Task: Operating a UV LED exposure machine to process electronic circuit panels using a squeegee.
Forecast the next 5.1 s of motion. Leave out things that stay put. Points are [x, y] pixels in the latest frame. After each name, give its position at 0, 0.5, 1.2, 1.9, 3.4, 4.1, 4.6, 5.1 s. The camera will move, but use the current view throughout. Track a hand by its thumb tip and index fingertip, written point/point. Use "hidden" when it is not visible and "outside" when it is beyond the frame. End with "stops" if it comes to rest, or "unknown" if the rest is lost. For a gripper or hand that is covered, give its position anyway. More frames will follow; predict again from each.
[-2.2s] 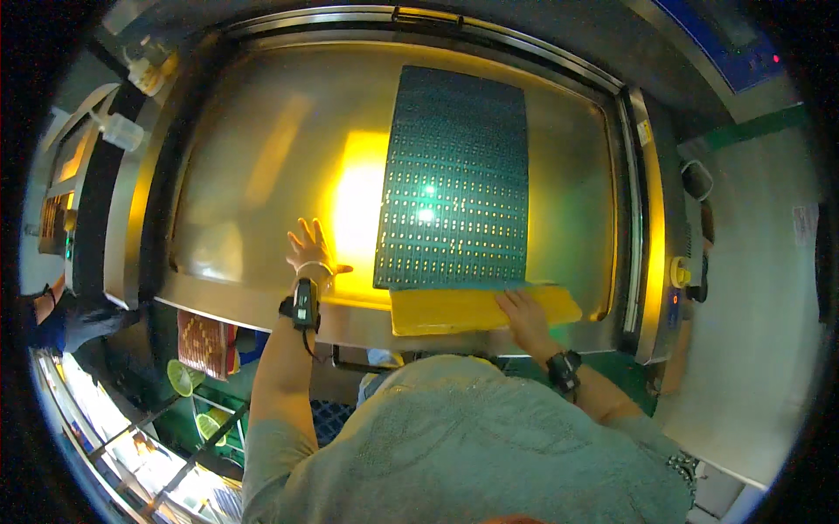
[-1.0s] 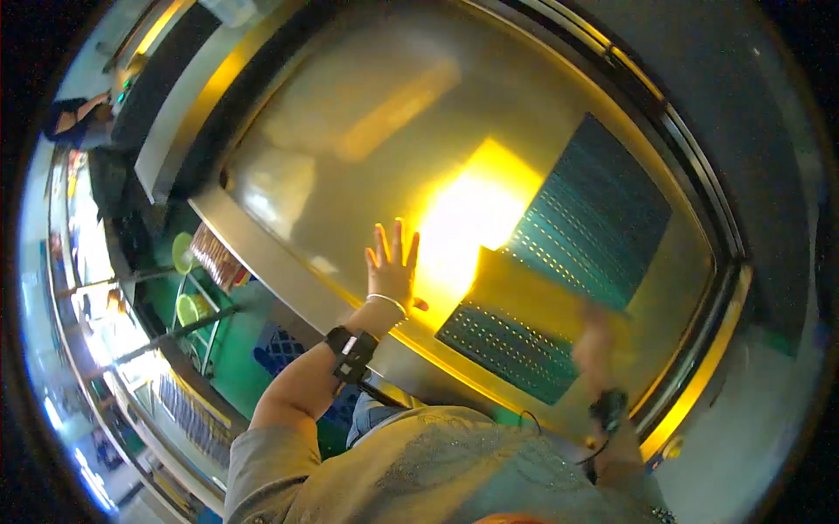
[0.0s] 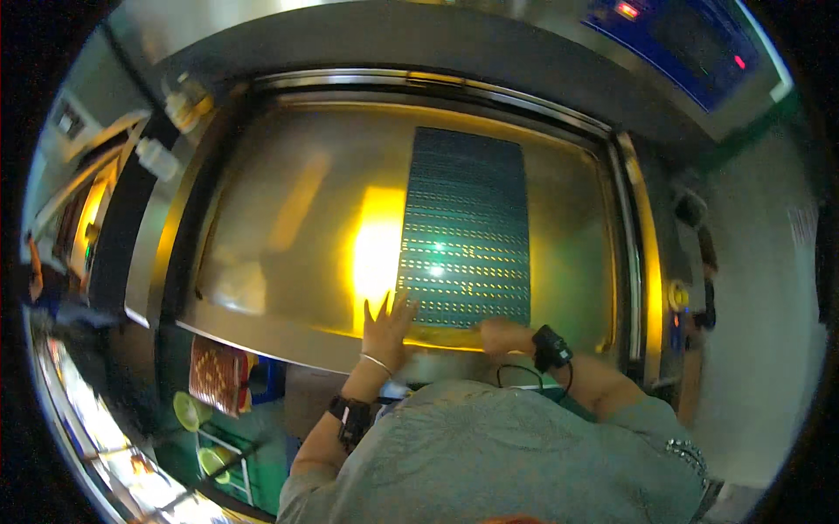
yellow squeegee: [472, 341] [459, 346] [461, 369] hidden hidden hidden hidden hidden
hinged exposure frame lid with black handle: hidden hidden hidden [434, 179] [434, 179] [375, 232] [483, 136] [756, 319]
left hand: [418, 347]/[407, 301] [409, 348]/[408, 335] [441, 369]/[444, 360] [375, 428]/[359, 421] [385, 345]/[390, 340] [348, 427]/[375, 402] [359, 303]/[368, 302] [360, 303]/[369, 307]
right hand: [483, 343]/[473, 332] [665, 340]/[671, 341] [548, 377]/[550, 351] [501, 338]/[499, 329] [434, 367]/[443, 353] [431, 431]/[428, 406] [611, 337]/[712, 285] [587, 254]/[619, 225]

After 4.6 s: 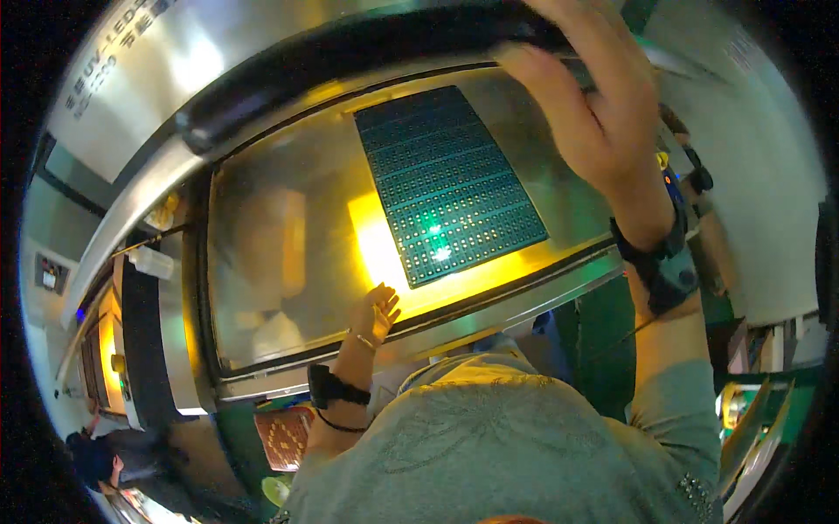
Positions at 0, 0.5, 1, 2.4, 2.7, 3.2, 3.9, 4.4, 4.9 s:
green circuit panel: [446, 183] [446, 183] [462, 171] outside outside outside outside hidden hidden
green circuit panel: outside outside outside outside outside outside [654, 322] [457, 195] [437, 182]
hinged exposure frame lid with black handle: [380, 59] [682, 76] stops
left hand: [375, 284]/[383, 282] [376, 288]/[386, 288] [439, 282]/[436, 298] [465, 306]/[479, 252] unknown
right hand: [495, 72]/outside [515, 113]/[520, 76] [557, 239]/[551, 237] outside outside/[643, 511] outside [640, 456]/[650, 442] [510, 287]/[506, 287] [531, 259]/[528, 234]

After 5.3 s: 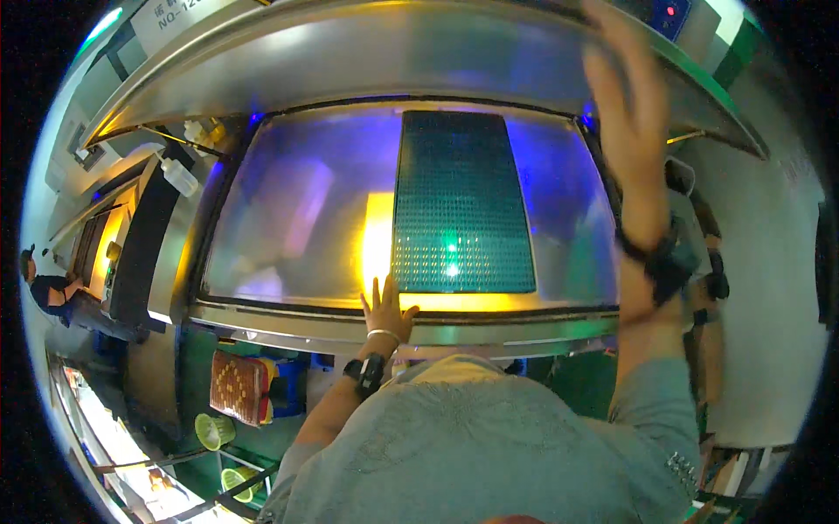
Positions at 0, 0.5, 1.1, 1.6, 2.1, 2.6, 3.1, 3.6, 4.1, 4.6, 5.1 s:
yellow squeegee: hidden hidden hidden hidden hidden hidden hidden [541, 414] [559, 305] [500, 298] [488, 303]
hinged exposure frame lid with black handle: [413, 46] [386, 95] [427, 228] [421, 222] stops
left hand: [420, 305]/[397, 277] [380, 300]/[369, 282] [365, 353]/[368, 357] [361, 358]/[347, 366] [395, 319]/[371, 287] [396, 318]/[368, 285] [407, 317]/[380, 283] [418, 314]/[392, 282] [421, 311]/[393, 283] [412, 309]/[399, 290] [400, 308]/[398, 293]
right hand: [591, 66]/[599, 25] [410, 76]/[439, 70] [420, 372]/[419, 363] [514, 376]/[511, 375] [517, 361]/[524, 360] [506, 355]/[511, 355] [515, 358]/[517, 358] [527, 450]/[527, 442] [589, 367]/[595, 350] [533, 304]/[527, 290] [520, 310]/[512, 294]

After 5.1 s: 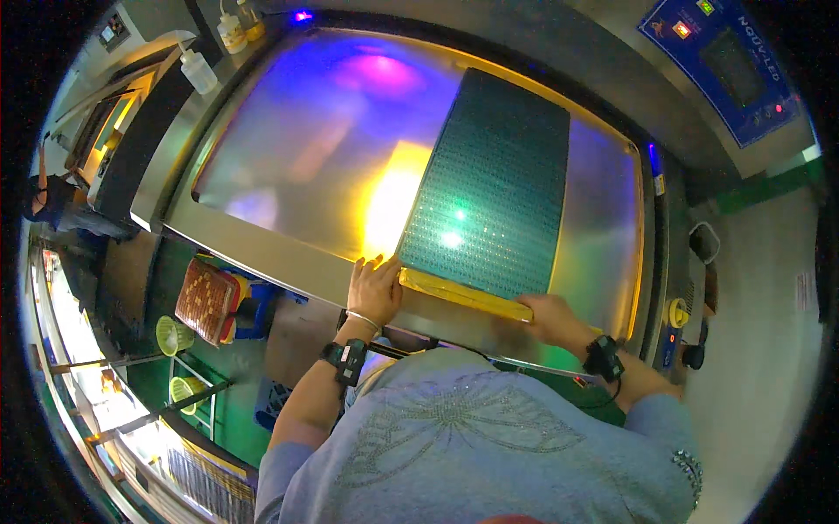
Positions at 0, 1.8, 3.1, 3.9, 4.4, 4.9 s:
yellow squeegee: [488, 303] [490, 307] [487, 305] [517, 241] [555, 108] [491, 301]
left hand: [395, 280]/[398, 263] [403, 288]/[398, 255] [401, 285]/[392, 270] [402, 291]/[392, 282] [388, 303]/[380, 291] [378, 283]/[372, 266]
right hand: [518, 323]/[515, 303] [506, 327]/[508, 305] [499, 322]/[492, 297] [552, 253]/[537, 228] [568, 123]/[563, 107] [525, 308]/[508, 278]

